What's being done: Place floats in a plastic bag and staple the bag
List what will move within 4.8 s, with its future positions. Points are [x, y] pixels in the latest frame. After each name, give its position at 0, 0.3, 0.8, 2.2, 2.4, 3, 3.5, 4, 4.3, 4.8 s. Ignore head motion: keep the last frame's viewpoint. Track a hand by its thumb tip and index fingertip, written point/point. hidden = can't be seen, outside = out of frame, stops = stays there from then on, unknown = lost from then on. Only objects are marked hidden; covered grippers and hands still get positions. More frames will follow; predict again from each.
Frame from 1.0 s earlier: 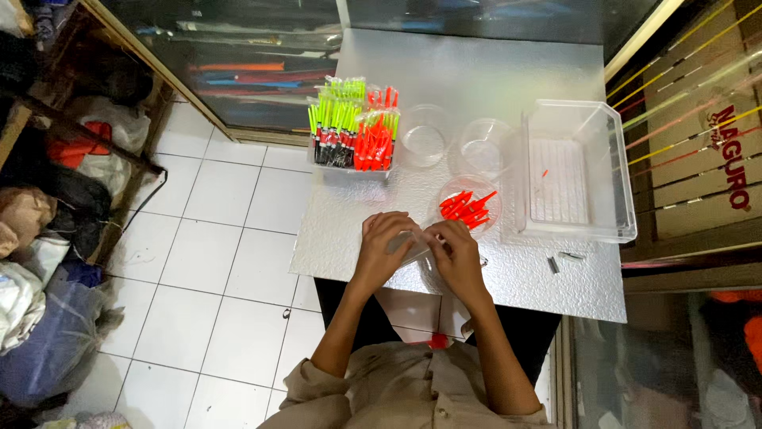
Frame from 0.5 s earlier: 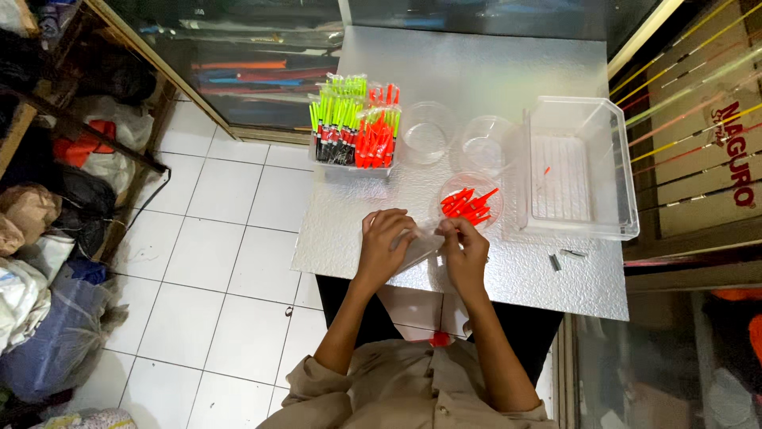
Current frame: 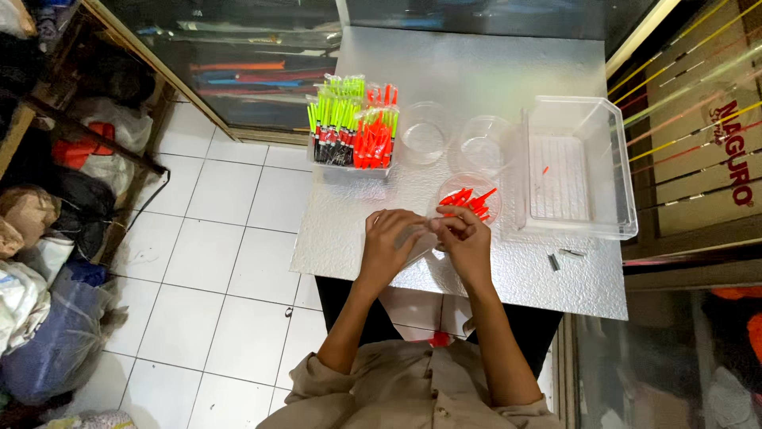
pack of clear plastic bags: [416, 244] [418, 245] [410, 241] [386, 215] [378, 225] stops
small clear plastic bag: hidden hidden [440, 231] [466, 214] [457, 220] [458, 232] [454, 229] [457, 227] [456, 228] [450, 235]
left hand: [424, 233]/[427, 224] [419, 228]/[425, 229] [400, 220]/[411, 220] [403, 212]/[401, 194] [442, 226]/[445, 215] [461, 235]/[456, 222] [447, 225]/[433, 216] [442, 228]/[427, 217] [436, 224]/[424, 218] [435, 226]/[425, 210]
right hand: [429, 223]/[439, 210] [436, 219]/[447, 215] [453, 212]/[477, 222] [493, 213]/[520, 212] [478, 214]/[511, 217] [456, 224]/[490, 229] [452, 231]/[475, 223] [472, 223]/[468, 217] [482, 223]/[478, 217] [458, 234]/[465, 226]

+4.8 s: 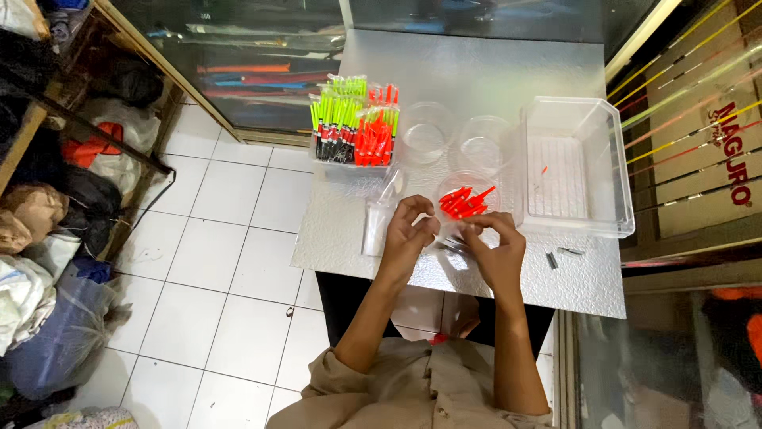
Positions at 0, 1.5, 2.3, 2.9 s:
left hand: [435, 221]/[425, 205] [447, 239]/[447, 223] [441, 235]/[426, 218] [427, 225]/[426, 209]
right hand: [457, 229]/[463, 220] [457, 231]/[458, 221] [477, 232]/[484, 228] [462, 229]/[464, 221]

